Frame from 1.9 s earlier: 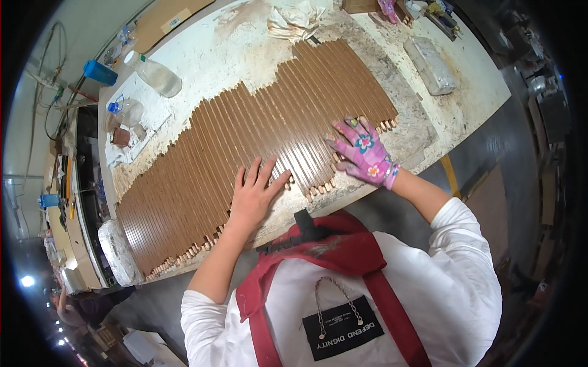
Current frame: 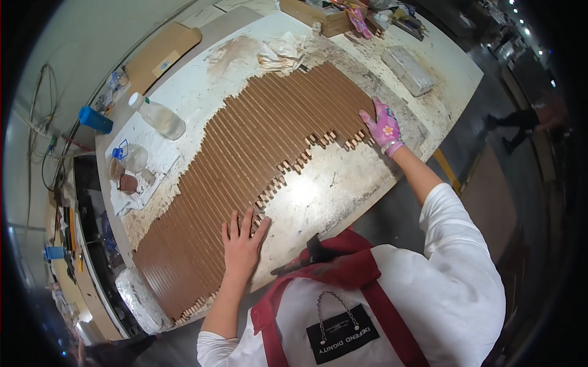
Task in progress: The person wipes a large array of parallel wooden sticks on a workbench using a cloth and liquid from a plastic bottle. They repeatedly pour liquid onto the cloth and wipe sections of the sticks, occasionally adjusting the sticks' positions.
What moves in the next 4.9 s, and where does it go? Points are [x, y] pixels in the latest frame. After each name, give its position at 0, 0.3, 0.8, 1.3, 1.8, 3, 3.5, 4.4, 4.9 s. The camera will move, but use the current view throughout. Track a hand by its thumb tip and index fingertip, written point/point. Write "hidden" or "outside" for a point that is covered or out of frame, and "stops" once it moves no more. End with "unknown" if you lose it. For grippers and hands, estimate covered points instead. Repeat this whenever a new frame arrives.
stained white cloth: [281, 53] [281, 53] [281, 53] [281, 53] [281, 53] outside [388, 108] [395, 130] [389, 211]
array of brown wooden sticks: [246, 161] [233, 173] [231, 177] [250, 148] stops
single flat brown wooden slat: hidden hidden hidden hidden hidden hidden hidden [347, 77] [394, 141]
left hand: [264, 241]/[267, 224] [258, 230]/[262, 217] [248, 271]/[235, 253] [189, 234]/[182, 227] [163, 156]/[163, 156] [170, 160]/[170, 156] [151, 136]/[138, 134] [163, 119]/[144, 121] [168, 119]/[151, 123]
right hand: [362, 115]/[376, 100] [356, 95]/[363, 85] [350, 133]/[354, 107] [349, 134]/[352, 109] [340, 153]/[337, 137] outside [416, 89]/[409, 75] [379, 106]/[379, 96] [398, 179]/[392, 173]

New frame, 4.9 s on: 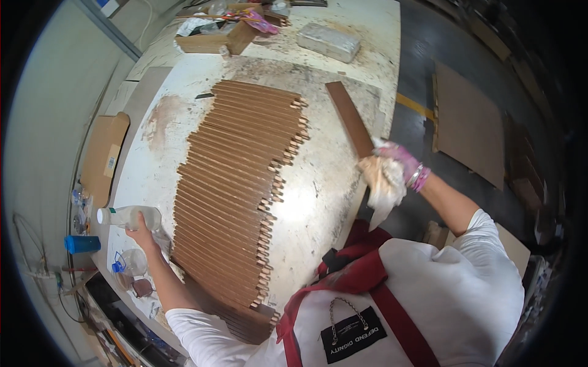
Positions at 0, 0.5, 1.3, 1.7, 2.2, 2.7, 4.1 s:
stained white cloth: [383, 183] [373, 184] [321, 199] [317, 225] [323, 229] [307, 230] [308, 227]
clear plastic bottle with white cap: [133, 218] [108, 235] [278, 254] [297, 249] [306, 251] [284, 256] [280, 251]
single flat brown wooden slat: [351, 121] [331, 178] stops
left hand: [141, 212]/[129, 223] [114, 229]/[102, 235] [282, 275]/[246, 253] [278, 278]/[257, 250] [267, 274]/[266, 244] [252, 278]/[245, 249] [250, 278]/[240, 249]
right hand: [375, 150]/[366, 148] [378, 156]/[364, 154] [330, 201]/[310, 186] [322, 204]/[303, 217] [319, 200]/[300, 217] [303, 201]/[287, 219] [302, 197]/[288, 214]

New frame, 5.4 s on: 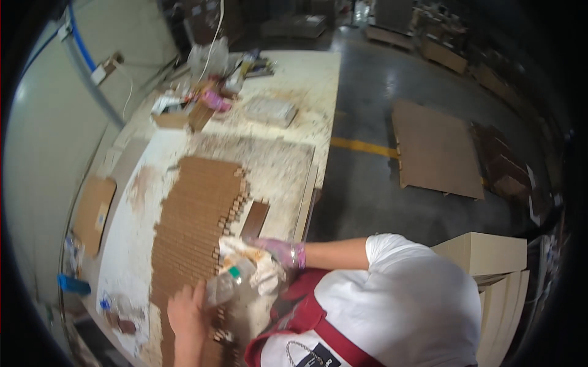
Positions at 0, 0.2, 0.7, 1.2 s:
clear plastic bottle with white cap: [226, 284] [213, 277] [212, 286] [212, 280]
left hand: [211, 307]/[201, 281] [201, 303]/[191, 278] [198, 308]/[189, 287] [196, 307]/[187, 281]

